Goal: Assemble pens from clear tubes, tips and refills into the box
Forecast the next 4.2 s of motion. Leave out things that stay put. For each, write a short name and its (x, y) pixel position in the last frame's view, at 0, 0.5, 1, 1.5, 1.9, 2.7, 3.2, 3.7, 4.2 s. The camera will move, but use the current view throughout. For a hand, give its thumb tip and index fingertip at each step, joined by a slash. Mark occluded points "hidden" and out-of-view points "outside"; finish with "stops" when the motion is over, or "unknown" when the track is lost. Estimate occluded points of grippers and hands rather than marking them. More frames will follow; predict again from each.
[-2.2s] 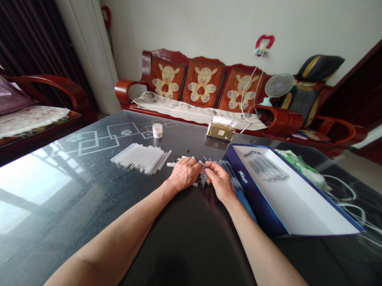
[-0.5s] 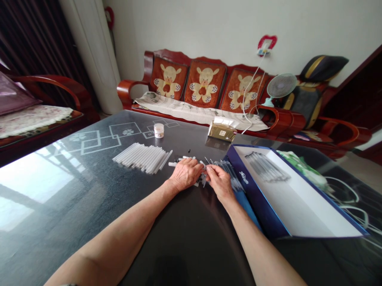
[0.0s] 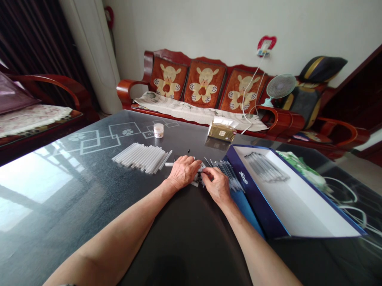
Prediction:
clear pen tube: (182, 165) (183, 164) (180, 163) (184, 153) (196, 155) (207, 167) (207, 165) (206, 167) (207, 170)
left hand: (199, 167)/(200, 163) (202, 169)/(203, 165) (201, 169)/(198, 169) (193, 158)/(200, 155) (190, 149)/(184, 146) (206, 169)/(202, 170) (206, 168)/(204, 168) (204, 171)/(204, 172) (212, 169)/(209, 177)
right hand: (203, 174)/(202, 172) (211, 167)/(209, 168) (205, 172)/(201, 165) (222, 170)/(217, 166) (226, 171)/(222, 167) (221, 163)/(221, 159) (221, 160)/(217, 162) (217, 163)/(214, 166) (219, 162)/(218, 163)

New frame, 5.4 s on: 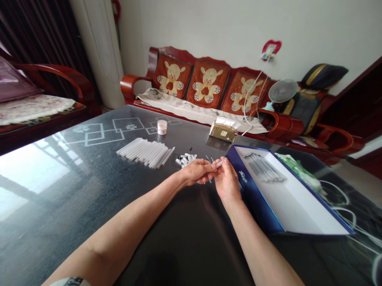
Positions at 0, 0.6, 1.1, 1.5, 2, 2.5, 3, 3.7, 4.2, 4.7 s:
clear pen tube: (211, 167) (210, 167) (198, 160) (195, 154) (128, 135) (124, 142) (128, 145) stops
left hand: (217, 166)/(212, 172) (215, 165)/(211, 172) (203, 156)/(203, 161) (199, 151)/(200, 155) (133, 136)/(133, 136) (134, 134)/(134, 139) (186, 158)/(187, 160) (189, 159)/(190, 159) (189, 160)/(190, 161) (191, 161)/(193, 160)
right hand: (226, 158)/(222, 159) (236, 157)/(233, 157) (212, 169)/(212, 168) (213, 169)/(210, 171) (212, 169)/(210, 171) (212, 170)/(209, 171) (212, 170)/(209, 172) (255, 161)/(250, 161) (250, 165)/(254, 171) unknown

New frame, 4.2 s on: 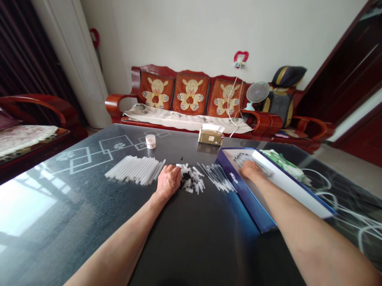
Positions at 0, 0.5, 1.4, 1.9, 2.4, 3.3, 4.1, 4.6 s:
clear pen tube: hidden hidden (205, 170) (203, 174) (203, 173) (182, 176) (177, 177) (176, 178)
left hand: (180, 170)/(181, 171) (182, 171)/(183, 170) (195, 181)/(198, 172) (193, 180)/(197, 173) (192, 180)/(197, 173) (191, 177)/(197, 170) (192, 177)/(193, 176) (191, 176)/(189, 177)

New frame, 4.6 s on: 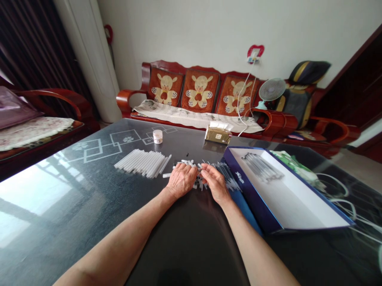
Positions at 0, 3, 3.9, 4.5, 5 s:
clear pen tube: (181, 173) (178, 171) (175, 172) (177, 169) (189, 166)
left hand: (196, 172)/(194, 173) (195, 172)/(195, 170) (196, 173)/(195, 170) (190, 171)/(197, 163) (194, 171)/(200, 171)
right hand: (203, 170)/(201, 166) (208, 169)/(207, 166) (223, 166)/(219, 167) (214, 171)/(210, 167) (219, 170)/(215, 162)

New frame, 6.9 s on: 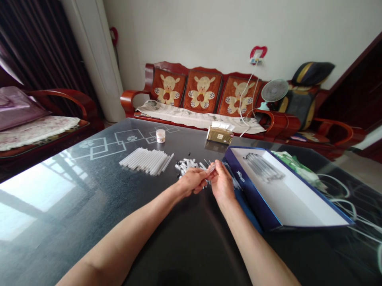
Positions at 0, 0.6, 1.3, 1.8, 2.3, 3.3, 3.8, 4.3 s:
clear pen tube: (204, 172) (189, 166) (134, 142) (126, 153) (124, 157) stops
left hand: (210, 171)/(207, 180) (195, 159)/(195, 163) (140, 141)/(141, 142) (132, 149)/(132, 151) (191, 168)/(191, 168) stops
right hand: (222, 161)/(221, 161) (209, 172)/(210, 169) (212, 170)/(211, 171) (212, 170)/(210, 171) (213, 170)/(210, 172) (254, 165)/(253, 168) (253, 167)/(253, 166) (252, 149)/(256, 146)

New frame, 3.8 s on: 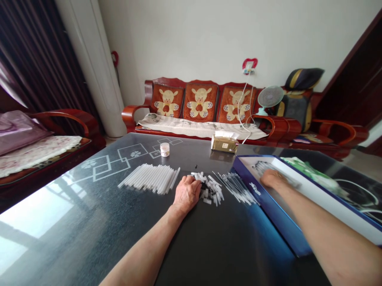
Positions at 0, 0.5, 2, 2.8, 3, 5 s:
clear pen tube: hidden (266, 159) (218, 182) (191, 187) stops
left hand: (200, 184)/(201, 184) (200, 184)/(202, 185) (208, 189)/(205, 188) (210, 190)/(209, 186) (211, 189)/(207, 188) (210, 190)/(206, 190)
right hand: (265, 176)/(266, 176) (264, 159)/(266, 154) (232, 179)/(227, 179) (215, 185)/(213, 187) (214, 186)/(213, 185) unknown

